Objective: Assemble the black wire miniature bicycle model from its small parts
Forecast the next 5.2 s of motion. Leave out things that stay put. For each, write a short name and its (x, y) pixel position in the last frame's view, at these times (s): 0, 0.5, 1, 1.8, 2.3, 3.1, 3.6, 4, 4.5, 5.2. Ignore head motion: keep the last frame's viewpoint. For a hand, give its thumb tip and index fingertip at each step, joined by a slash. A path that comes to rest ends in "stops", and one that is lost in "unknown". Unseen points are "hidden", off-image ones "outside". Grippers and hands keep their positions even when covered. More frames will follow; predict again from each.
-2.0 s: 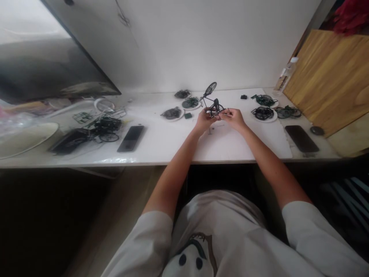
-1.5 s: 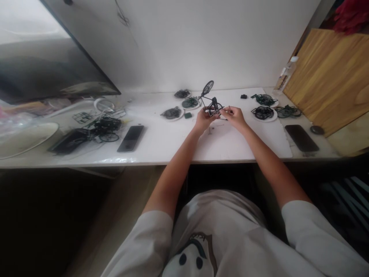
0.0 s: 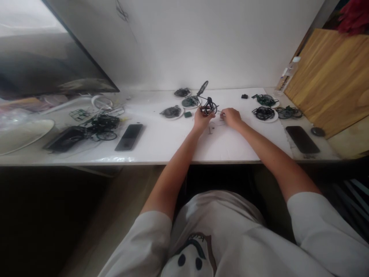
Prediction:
right hand: (222, 117)/(220, 117) (224, 109)/(222, 110) (219, 111)/(217, 112) (216, 112)/(219, 111) (217, 114)/(220, 113) (217, 114)/(220, 113) (217, 114)/(219, 113) (215, 115)/(219, 115) (225, 103)/(220, 104) (215, 111)/(213, 110)

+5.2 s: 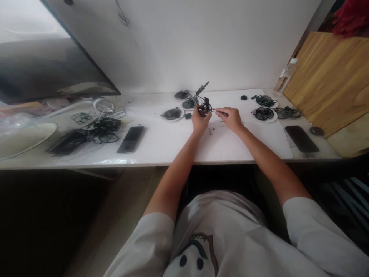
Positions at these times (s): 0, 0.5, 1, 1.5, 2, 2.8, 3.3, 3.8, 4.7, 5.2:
right hand: (215, 113)/(213, 111) (215, 113)/(214, 111) (215, 113)/(213, 112) (216, 114)/(213, 113) (215, 115)/(212, 113) (216, 114)/(213, 113) (215, 113)/(216, 116) (217, 116)/(218, 113) (217, 113)/(220, 117) (217, 114)/(219, 112)

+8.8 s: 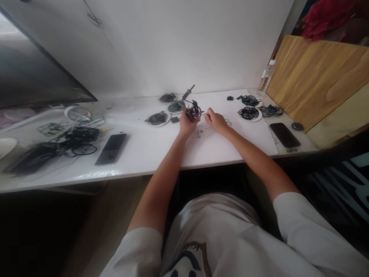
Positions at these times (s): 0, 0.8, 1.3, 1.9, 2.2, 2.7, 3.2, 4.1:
black miniature bicycle model: (192, 105) (192, 106) (193, 105) (196, 107) (197, 108) (193, 109) (200, 109) (207, 101)
left hand: (201, 118)/(192, 112) (199, 118)/(191, 111) (200, 118)/(193, 112) (204, 121)/(196, 114) (206, 121)/(198, 115) (202, 115)/(196, 114) (203, 118)/(199, 114) unknown
right hand: (204, 116)/(206, 117) (204, 116)/(205, 117) (204, 112)/(206, 119) (210, 106)/(210, 114) (209, 107)/(210, 112) (200, 119)/(200, 107) (202, 116)/(200, 108) (214, 102)/(217, 109)

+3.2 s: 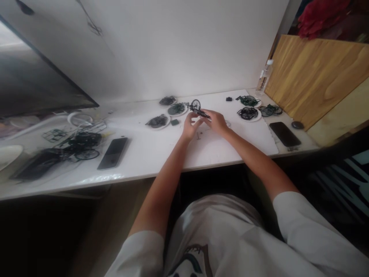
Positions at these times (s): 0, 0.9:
black miniature bicycle model: (198, 111) (205, 102)
right hand: (201, 118)/(199, 110) (212, 103)/(216, 110)

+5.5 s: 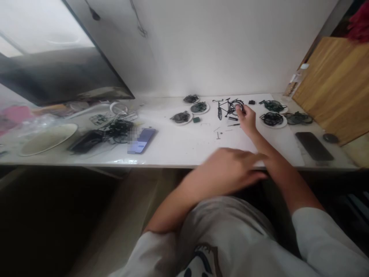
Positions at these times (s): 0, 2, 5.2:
black smartphone: (142, 140) (162, 124) (174, 128)
left hand: (184, 135)/(174, 128) (164, 125)/(168, 122) (176, 121)/(176, 123)

